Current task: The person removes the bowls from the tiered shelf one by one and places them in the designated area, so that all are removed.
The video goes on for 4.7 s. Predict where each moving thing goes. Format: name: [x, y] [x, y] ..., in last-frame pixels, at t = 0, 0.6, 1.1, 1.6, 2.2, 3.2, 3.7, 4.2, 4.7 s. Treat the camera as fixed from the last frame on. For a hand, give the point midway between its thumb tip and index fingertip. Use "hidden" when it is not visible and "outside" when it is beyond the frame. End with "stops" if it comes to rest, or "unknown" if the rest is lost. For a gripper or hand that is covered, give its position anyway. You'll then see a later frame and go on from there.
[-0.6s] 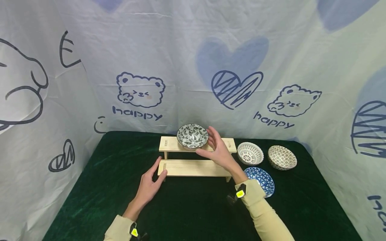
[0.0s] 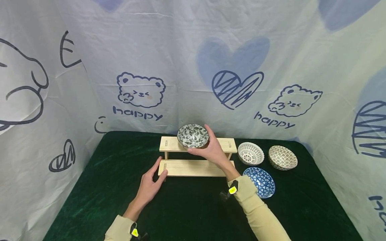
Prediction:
black and white floral bowl: [193, 136] [194, 136] [197, 137] [203, 139] [215, 143] [242, 152] [259, 159] [274, 167] [293, 175]
right hand: [196, 135] [196, 136] [199, 137] [205, 138] [216, 142] [243, 151] [257, 158] [271, 165] [288, 173]

